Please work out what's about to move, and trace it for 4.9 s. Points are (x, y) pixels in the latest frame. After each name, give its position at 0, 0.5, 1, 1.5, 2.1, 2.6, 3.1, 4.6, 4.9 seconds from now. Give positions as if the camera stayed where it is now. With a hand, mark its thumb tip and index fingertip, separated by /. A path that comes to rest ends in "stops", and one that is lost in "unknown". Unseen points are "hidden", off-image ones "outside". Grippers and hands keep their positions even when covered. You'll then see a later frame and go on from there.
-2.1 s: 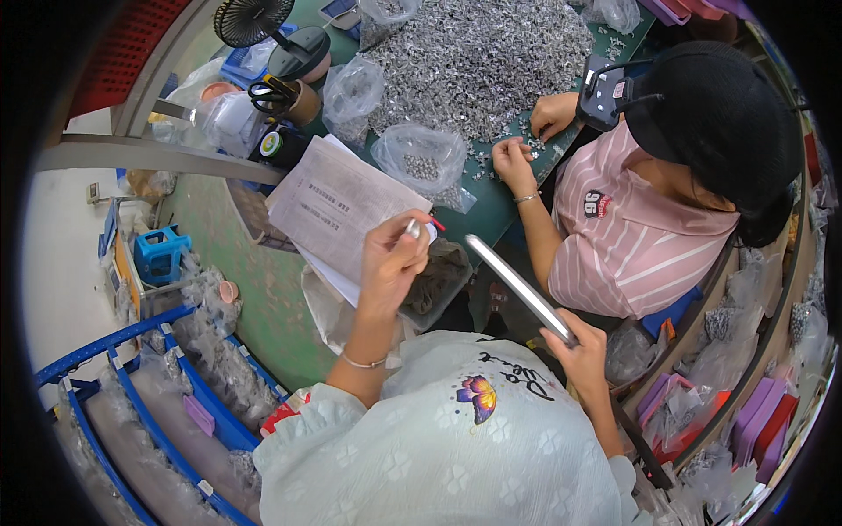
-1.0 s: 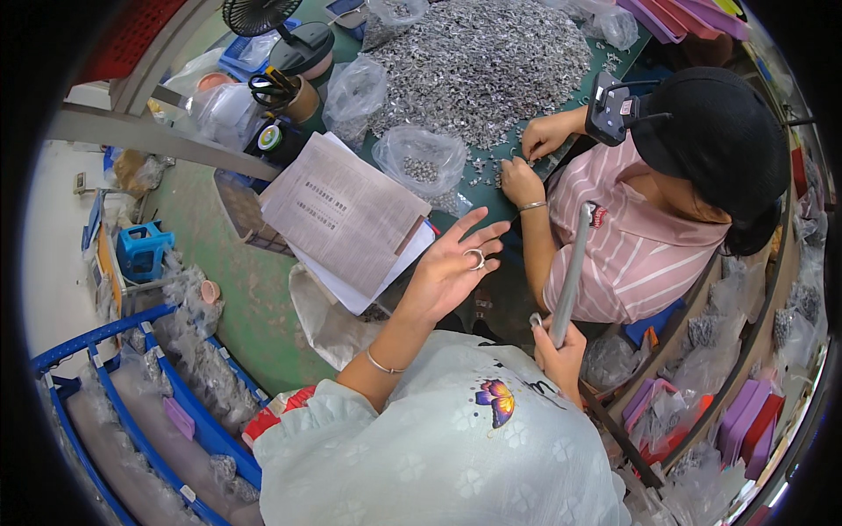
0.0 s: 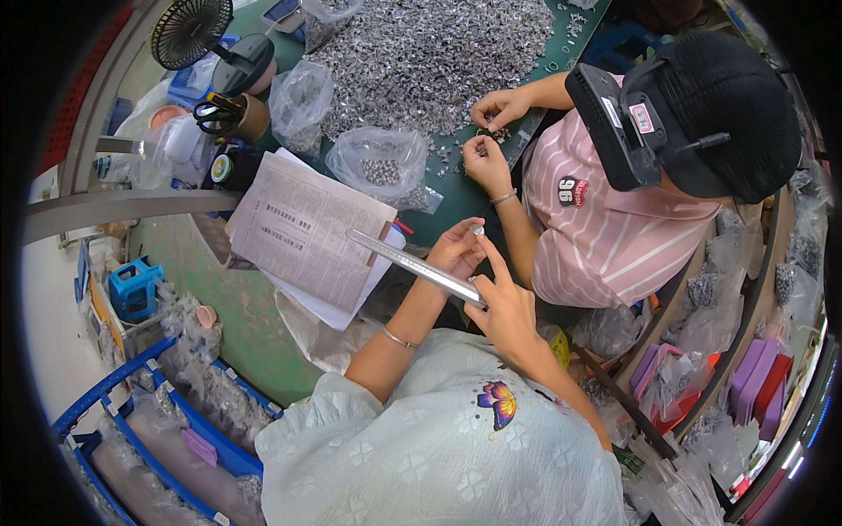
tapered metal ring sizing stick: (417, 267) (417, 255) (417, 251) (414, 248) (527, 282) (621, 485) outside (693, 484) (713, 461)
silver ring: (478, 231) (475, 223) (473, 219) (470, 217) (493, 278) (567, 469) outside (687, 481) (710, 460)
silver ring: hidden hidden hidden hidden (523, 337) (570, 489) outside (687, 484) hidden
left hand: (470, 233)/(480, 220) (468, 227)/(474, 211) (469, 221)/(476, 209) (467, 219)/(473, 208) (483, 273)/(498, 266) (565, 468)/(575, 464) outside (684, 485)/(688, 482) (708, 462)/(711, 460)
right hand: (474, 304)/(485, 296) (473, 290)/(479, 278) (469, 285)/(476, 271) (467, 282)/(475, 270) (520, 351)/(530, 345) (573, 492)/(569, 492) outside (688, 485)/(687, 484) (710, 462)/(708, 462)

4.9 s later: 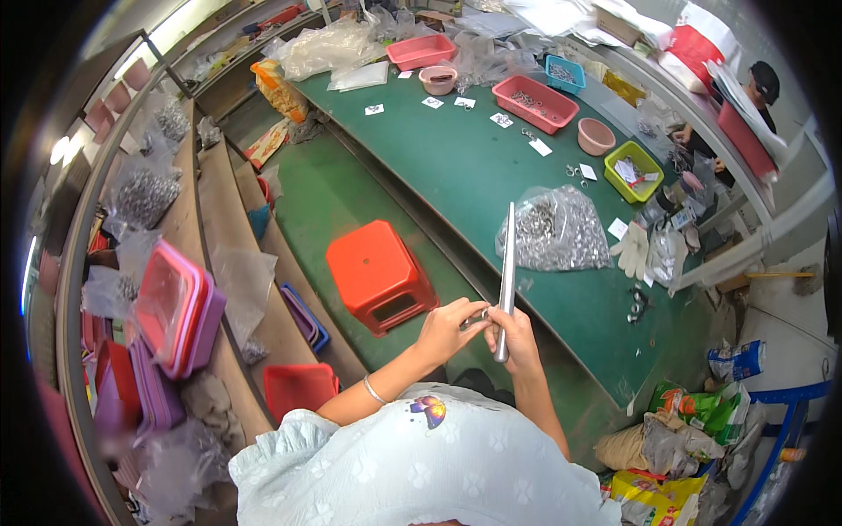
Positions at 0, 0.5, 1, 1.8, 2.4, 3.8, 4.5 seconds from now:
tapered metal ring sizing stick: (508, 281) (496, 197) (490, 172) (482, 176) (494, 179) (434, 171) (427, 156)
silver ring: (474, 318) (466, 207) (437, 157) (473, 132) (459, 122) (415, 131) (428, 158)
left hand: (486, 324)/(486, 305) (468, 212)/(464, 203) (438, 160)/(434, 156) (470, 136)/(472, 132) (456, 126)/(456, 123) (411, 133)/(421, 125) (422, 159)/(434, 154)
right hand: (493, 308)/(491, 317) (485, 215)/(483, 222) (472, 188)/(472, 192) (461, 190)/(459, 195) (470, 193)/(466, 198) (430, 189)/(437, 185) (429, 177)/(436, 170)

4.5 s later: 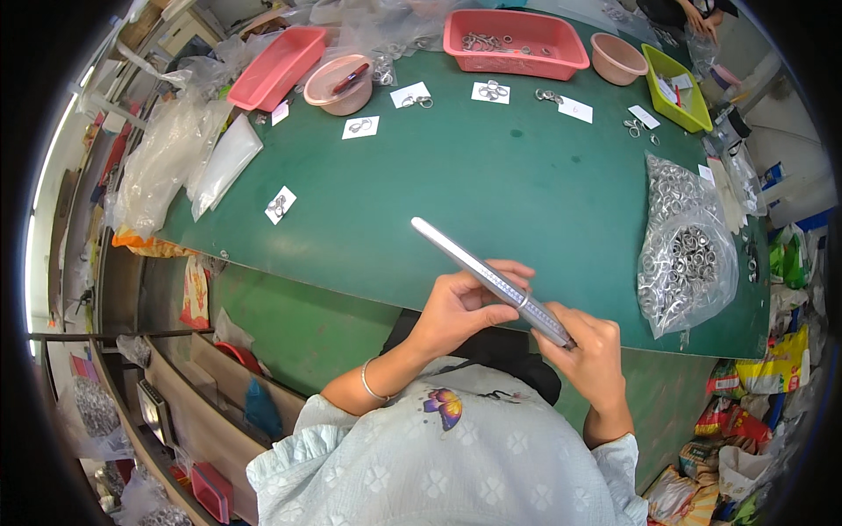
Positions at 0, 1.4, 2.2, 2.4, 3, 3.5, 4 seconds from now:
tapered metal ring sizing stick: (493, 280) (504, 266) (558, 254) (597, 242) (577, 250) (619, 258) (623, 277)
silver ring: (522, 301) (546, 288) (446, 196) (486, 226) (507, 243) (615, 149) hidden
left hand: (514, 312)/(522, 281) (547, 311)/(552, 277) (421, 190)/(453, 190) (463, 210)/(494, 206) (486, 217)/(520, 236) (617, 149)/(617, 146) (627, 154)/(641, 130)
right hand: (540, 330)/(548, 311) (557, 335)/(570, 291) (572, 324)/(579, 315) (577, 304)/(575, 302) (559, 307)/(559, 304) (595, 299)/(592, 302) (592, 312)/(594, 312)

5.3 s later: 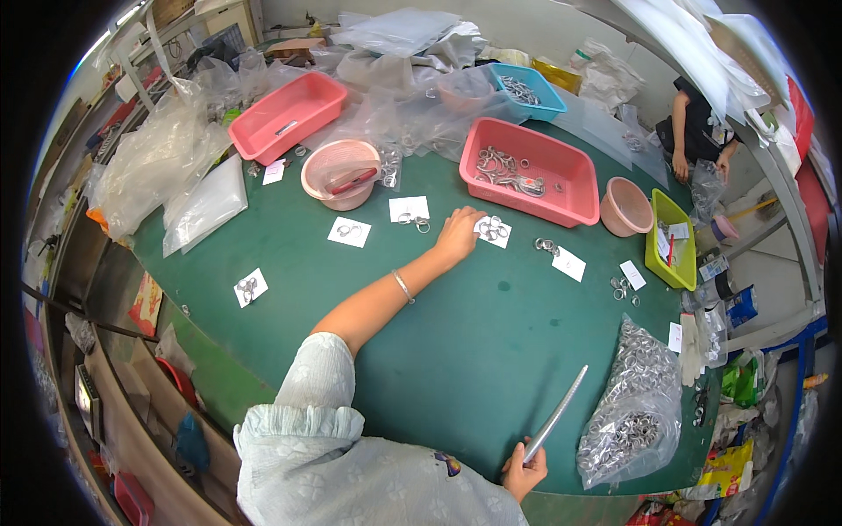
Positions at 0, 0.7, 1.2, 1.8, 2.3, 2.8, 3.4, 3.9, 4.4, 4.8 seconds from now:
tapered metal ring sizing stick: (556, 414) (557, 415) (556, 414) (497, 414) (472, 446) (463, 455) (461, 455) (457, 455) (460, 456) (464, 460)
silver ring: hidden hidden (483, 227) (481, 359) (476, 458) (472, 472) stops
left hand: (476, 234)/(483, 218) (481, 223)/(479, 221) (479, 228)/(485, 217) (471, 365)/(490, 352) (469, 471)/(486, 445) (469, 491)/(482, 460) (464, 488)/(484, 463) (460, 485)/(479, 463) stops
right hand: (519, 445)/(523, 440) (519, 445)/(523, 441) (518, 445)/(520, 442) (496, 461)/(508, 449) (498, 494)/(512, 478) (497, 508)/(516, 486) (497, 505)/(510, 487) (493, 505)/(507, 485) (490, 507)/(507, 487) (482, 519)/(500, 495)

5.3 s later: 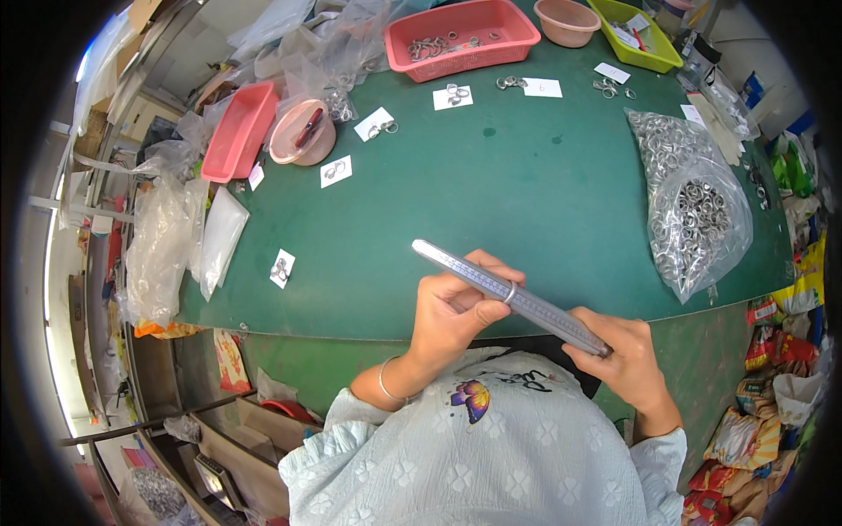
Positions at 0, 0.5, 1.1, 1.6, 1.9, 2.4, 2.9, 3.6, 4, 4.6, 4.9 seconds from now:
tapered metal ring sizing stick: (510, 295) (514, 291) (513, 295) (518, 288) (524, 277) (524, 273) (530, 266) (517, 279) (513, 284) stops
silver ring: (510, 292) (511, 286) (516, 293) (516, 285) (511, 271) (509, 273) (507, 267) (500, 276) (500, 282) stops
left hand: (511, 308)/(517, 277) (509, 305)/(521, 278) (512, 314)/(522, 281) (517, 301)/(528, 277) (515, 281)/(523, 261) (510, 285)/(526, 264) (515, 279)/(524, 256) (505, 295)/(516, 269) (502, 300)/(512, 278) (506, 316)/(520, 284) (507, 309)/(518, 281)
right hand: (568, 346)/(574, 311) (569, 346)/(574, 312) (567, 349)/(574, 315) (568, 344)/(573, 314) (571, 330)/(577, 307) (563, 334)/(568, 311) (567, 321)/(574, 296) (561, 334)/(567, 305) stops

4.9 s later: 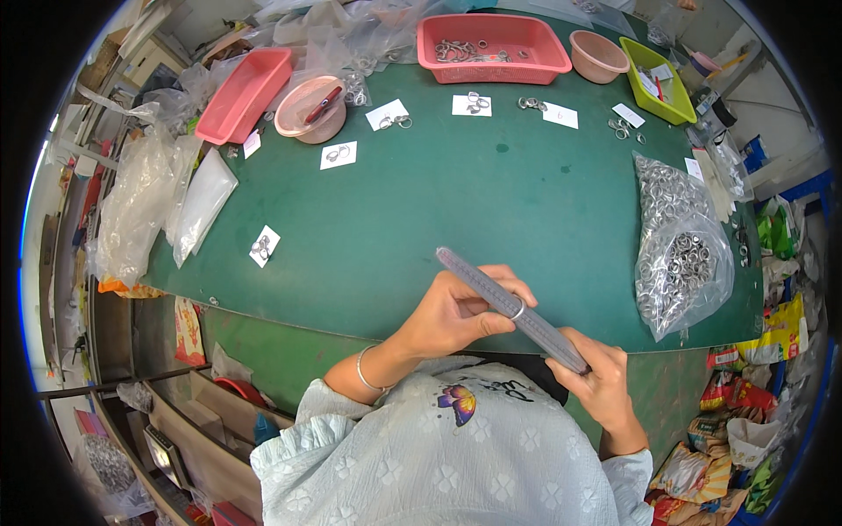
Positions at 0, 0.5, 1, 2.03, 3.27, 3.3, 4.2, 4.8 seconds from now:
tapered metal ring sizing stick: (513, 308) (570, 276) (568, 257) (553, 267) (529, 323) (529, 323) (540, 287) (534, 278)
silver ring: (518, 310) (428, 213) (457, 106) stops
silver ring: hidden hidden hidden (518, 197) (541, 326) (541, 326) (540, 281) (535, 273)
left hand: (518, 331)/(527, 304) (429, 218)/(434, 203) (460, 112)/(455, 103) (513, 209)/(528, 188) (538, 353)/(553, 315) (537, 353)/(553, 315) (537, 289)/(544, 272) (541, 283)/(549, 273)
right hand: (549, 362)/(559, 333) (583, 333)/(591, 318) (563, 304)/(569, 298) (567, 318)/(577, 299) (569, 376)/(583, 350) (569, 376)/(583, 350) (568, 342)/(579, 320) (565, 330)/(573, 308)

